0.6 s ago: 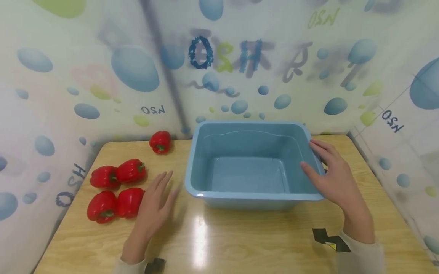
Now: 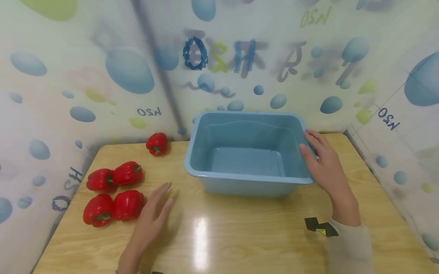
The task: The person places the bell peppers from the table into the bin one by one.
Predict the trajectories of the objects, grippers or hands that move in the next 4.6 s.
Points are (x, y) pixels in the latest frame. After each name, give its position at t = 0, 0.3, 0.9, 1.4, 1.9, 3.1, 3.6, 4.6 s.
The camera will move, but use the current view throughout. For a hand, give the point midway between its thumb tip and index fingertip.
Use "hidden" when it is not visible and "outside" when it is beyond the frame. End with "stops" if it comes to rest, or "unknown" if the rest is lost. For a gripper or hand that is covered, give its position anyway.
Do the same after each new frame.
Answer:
left hand: (167, 192) (164, 194) (150, 205) (129, 218) (119, 213) (132, 190) stops

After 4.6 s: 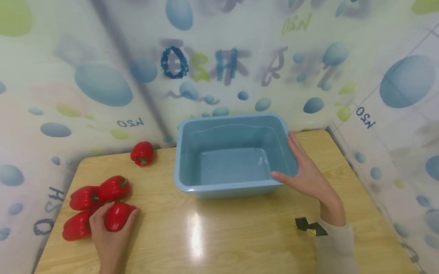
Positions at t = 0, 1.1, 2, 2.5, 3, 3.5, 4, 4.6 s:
red bell pepper: (120, 216) (120, 215) (120, 216) (123, 213) (126, 206) (129, 199) (129, 194) (125, 184)
left hand: (120, 206) (118, 208) (118, 207) (121, 204) (124, 196) (126, 190) (126, 187) (123, 177)

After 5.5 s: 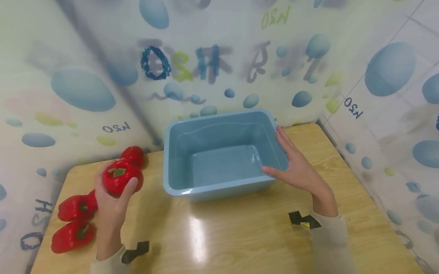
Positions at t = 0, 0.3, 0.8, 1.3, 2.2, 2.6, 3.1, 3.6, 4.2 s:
red bell pepper: (122, 177) (128, 175) (133, 171) (133, 173) (142, 172) (149, 173) (157, 173) (158, 173) (165, 173)
left hand: (120, 170) (125, 169) (132, 164) (131, 166) (141, 166) (150, 167) (157, 169) (158, 168) (165, 170)

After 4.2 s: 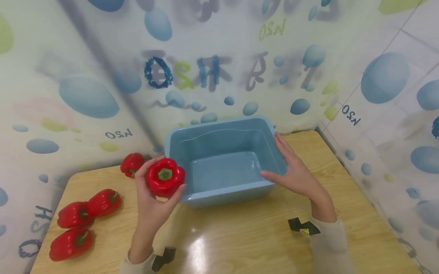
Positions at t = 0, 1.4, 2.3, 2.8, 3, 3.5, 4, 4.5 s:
red bell pepper: (165, 177) (180, 176) (213, 179) stops
left hand: (166, 174) (180, 174) (169, 173) (153, 175) (147, 176) (133, 187) (117, 206) (103, 226)

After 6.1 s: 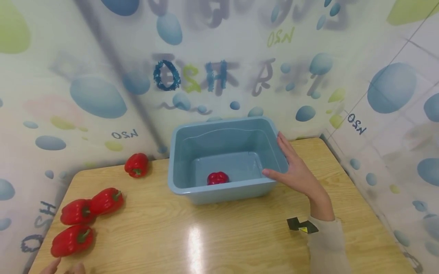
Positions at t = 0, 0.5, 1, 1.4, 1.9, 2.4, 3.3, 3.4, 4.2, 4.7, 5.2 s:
red bell pepper: (72, 241) (72, 241) (72, 241) (72, 240) (71, 241) (62, 245) (73, 245) (74, 244) (75, 243) (75, 244) (77, 240)

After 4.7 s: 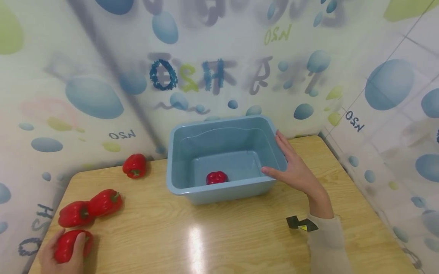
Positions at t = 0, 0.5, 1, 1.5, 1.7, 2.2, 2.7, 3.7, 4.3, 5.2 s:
red bell pepper: (73, 246) (75, 242) (76, 235) (79, 224) (84, 217) (98, 208) (116, 198) (130, 190) (137, 184) (143, 176)
left hand: (63, 234) (65, 231) (71, 222) (78, 211) (82, 204) (99, 194) (115, 186) (130, 178) (136, 173) (142, 166)

